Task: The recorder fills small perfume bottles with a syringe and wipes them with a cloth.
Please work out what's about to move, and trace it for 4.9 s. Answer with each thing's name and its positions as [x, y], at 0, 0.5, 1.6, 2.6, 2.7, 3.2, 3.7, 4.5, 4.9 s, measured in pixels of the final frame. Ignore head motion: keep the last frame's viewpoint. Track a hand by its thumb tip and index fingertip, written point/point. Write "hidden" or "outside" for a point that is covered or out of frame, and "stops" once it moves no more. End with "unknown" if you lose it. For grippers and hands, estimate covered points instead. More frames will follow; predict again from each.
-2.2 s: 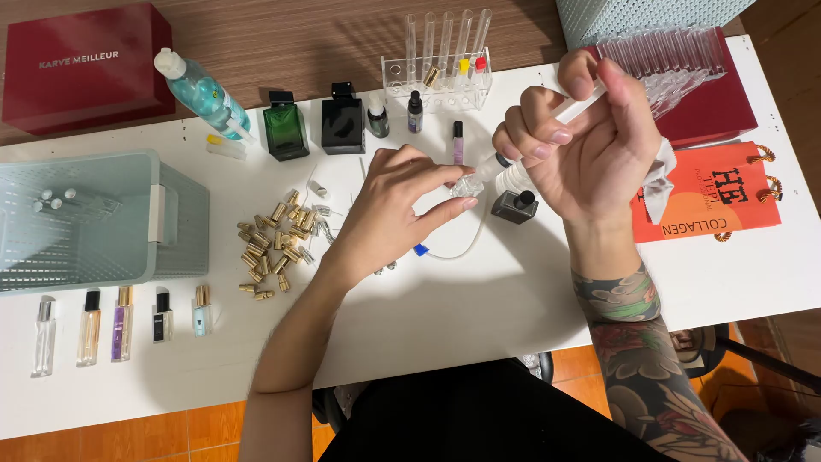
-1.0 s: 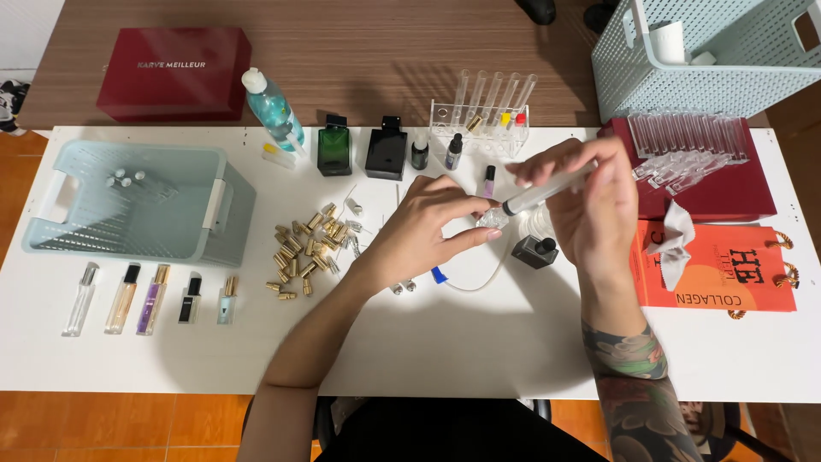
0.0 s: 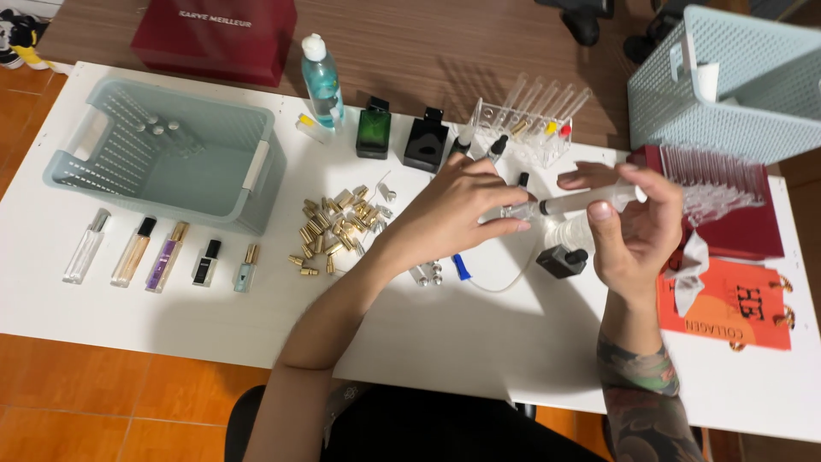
clear plastic syringe: [585, 199] [580, 169] [488, 226] stops
small clear glass perfume bottle: [516, 212] [474, 178] [465, 145] [526, 187] [526, 184] [528, 188] [526, 193] [551, 172] [598, 151]
silver spray pump: hidden hidden hidden [552, 167] [542, 172] [541, 180] [540, 184] [575, 159] [631, 139]
left hand: [524, 231]/[523, 204] [483, 196]/[487, 167] [468, 167]/[464, 131] [525, 209]/[525, 179] [524, 206]/[520, 176] [524, 210]/[526, 181] [521, 214]/[521, 186] [508, 180]/[501, 170] [379, 108]/[385, 173]
right hand: [594, 202]/[621, 175] [613, 158]/[636, 145] [436, 219]/[433, 204] [552, 176]/[560, 153] [546, 178]/[550, 155] [545, 191]/[563, 147] [541, 195]/[568, 135] [547, 173]/[549, 159] [621, 143]/[590, 115]

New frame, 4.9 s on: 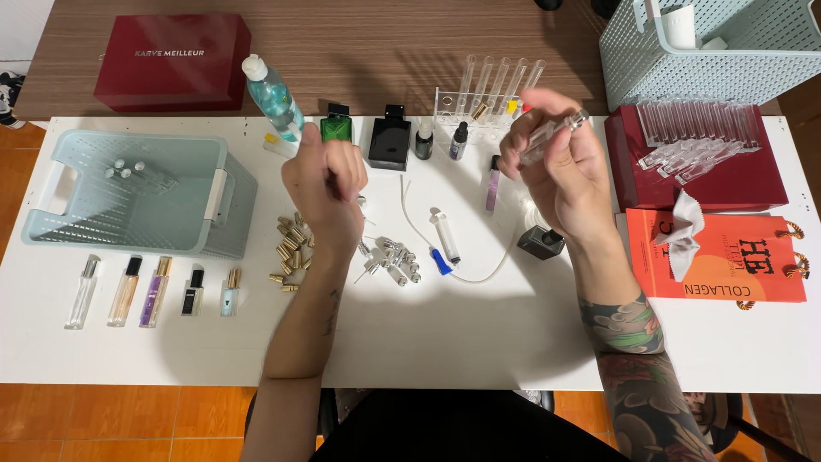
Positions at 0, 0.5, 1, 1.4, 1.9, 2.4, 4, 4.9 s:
silver spray pump: [576, 121] [564, 123] [553, 131] [547, 135] [559, 129] hidden hidden hidden
left hand: [308, 133]/[333, 195] [279, 141]/[311, 199] [260, 107]/[296, 170] [354, 86]/[374, 143] [452, 92]/[421, 131] [456, 38]/[437, 59] unknown
right hand: [565, 128]/[532, 101] [588, 99]/[530, 98] [568, 112]/[550, 81] [562, 121]/[571, 96] [579, 109]/[595, 91] [507, 168]/[533, 155] [608, 79]/[623, 88] [651, 63]/[654, 77]

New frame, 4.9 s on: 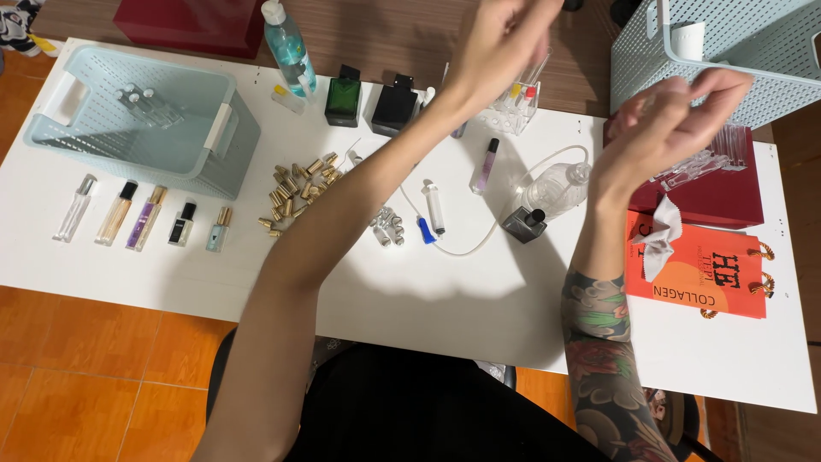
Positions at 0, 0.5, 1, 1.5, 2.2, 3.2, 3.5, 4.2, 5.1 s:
small clear glass perfume bottle: hidden hidden hidden [632, 115] [332, 138] [406, 192] [401, 198] [407, 191] [453, 164]
silver spray pump: hidden hidden hidden [643, 93] [315, 127] hidden hidden hidden hidden
silver bottle cap: hidden hidden hidden hidden hidden [411, 168] [404, 175] [402, 165] [452, 139]
white wiping cloth: [661, 236] [661, 236] [661, 236] [661, 236] [661, 236] [661, 236] [661, 236] [661, 236] [624, 211]
left hand: outside/[551, 28] [540, 42]/[534, 44] [546, 67]/[538, 72] [526, 97]/[513, 88] [338, 150]/[332, 132] [403, 200]/[411, 186] [397, 200]/[407, 188] [403, 187]/[410, 169] [446, 160]/[454, 138]
right hand: [682, 80]/[682, 96] [627, 103]/[633, 117] [541, 180]/[565, 176] [679, 87]/[662, 76] [369, 145]/[362, 138] [418, 165]/[416, 153] [394, 225]/[401, 154] [532, 228]/[539, 219] [671, 222]/[671, 211]

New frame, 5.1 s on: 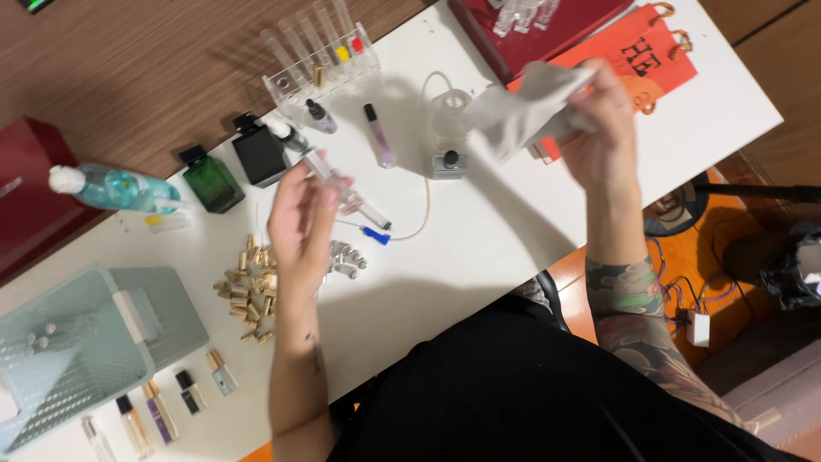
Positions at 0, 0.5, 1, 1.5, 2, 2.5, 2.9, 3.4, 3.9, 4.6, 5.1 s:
small clear glass perfume bottle: [336, 186] [355, 195] [324, 184] [328, 198] [332, 204] [330, 202] [329, 204] [328, 206] [324, 212] [333, 206] [325, 202]
silver bottle cap: [314, 163] [334, 165] [310, 153] [314, 174] [316, 177] [316, 179] [323, 176] [313, 183] [306, 184] [323, 183] [307, 179]
white wiping cloth: [529, 108] [386, 166] [358, 168] [357, 178] [363, 187] [361, 194] [359, 196] [358, 199] [360, 201] [360, 209] [360, 192]
left hand: [325, 191]/[315, 158] [348, 197]/[330, 162] [336, 207]/[285, 150] [341, 225]/[285, 166] [346, 231]/[295, 169] [345, 228]/[293, 173] [350, 225]/[299, 170] [335, 226]/[284, 174] [337, 227]/[280, 178] [341, 219]/[293, 176] [333, 223]/[282, 175]
right hand: [580, 90]/[574, 79] [394, 161]/[375, 164] [345, 182]/[336, 180] [353, 207]/[342, 192] [357, 201]/[349, 198] [356, 203]/[347, 201] [358, 192]/[354, 196] [355, 224]/[338, 205] stops

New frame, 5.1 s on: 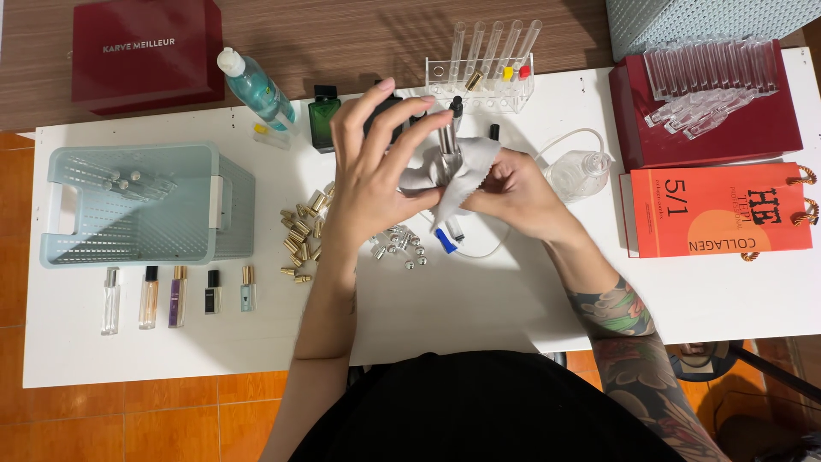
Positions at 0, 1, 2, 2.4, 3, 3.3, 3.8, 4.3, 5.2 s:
white wiping cloth: [467, 173] [464, 181] [456, 183] [452, 182] [468, 163] [455, 184] stops
left hand: [451, 187]/[446, 121] [444, 195]/[454, 126] [450, 181]/[452, 120] [452, 171]/[448, 117] [445, 171]/[441, 99] [456, 183]/[449, 121] [461, 190]/[451, 128] [434, 171]/[450, 127] [453, 191]/[439, 123]
right hand: [462, 197]/[454, 177] [467, 188]/[456, 174] [464, 184]/[457, 176] [460, 186]/[455, 177] [464, 175]/[460, 159] [462, 181]/[459, 170] [465, 186]/[459, 171] [464, 177]/[458, 169] [464, 193]/[456, 178]

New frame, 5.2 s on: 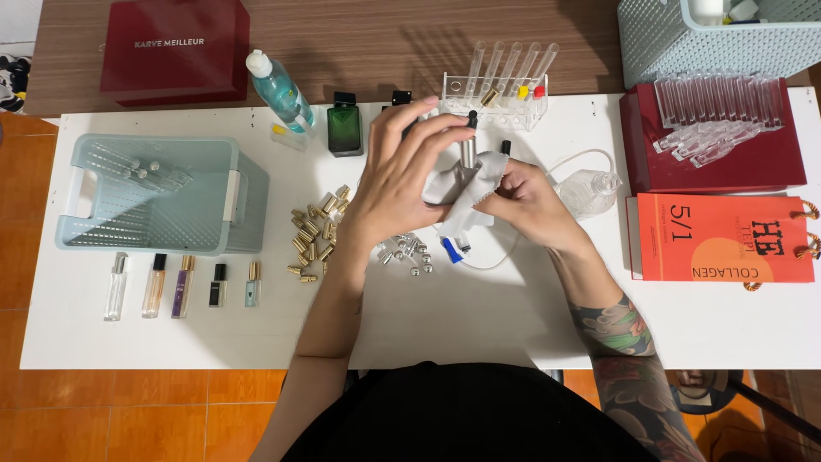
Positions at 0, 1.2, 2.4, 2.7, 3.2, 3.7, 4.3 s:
left hand: [469, 199]/[463, 132] [466, 197]/[470, 136] [470, 193]/[466, 125] [472, 198]/[468, 114] [460, 203]/[490, 137] [465, 228]/[497, 150] [476, 228]/[498, 147]
right hand: [478, 203]/[471, 188] [475, 193]/[469, 182] [483, 200]/[474, 179] [483, 197]/[472, 170] [478, 184]/[475, 174] [487, 182]/[478, 175] [492, 177]/[482, 166]

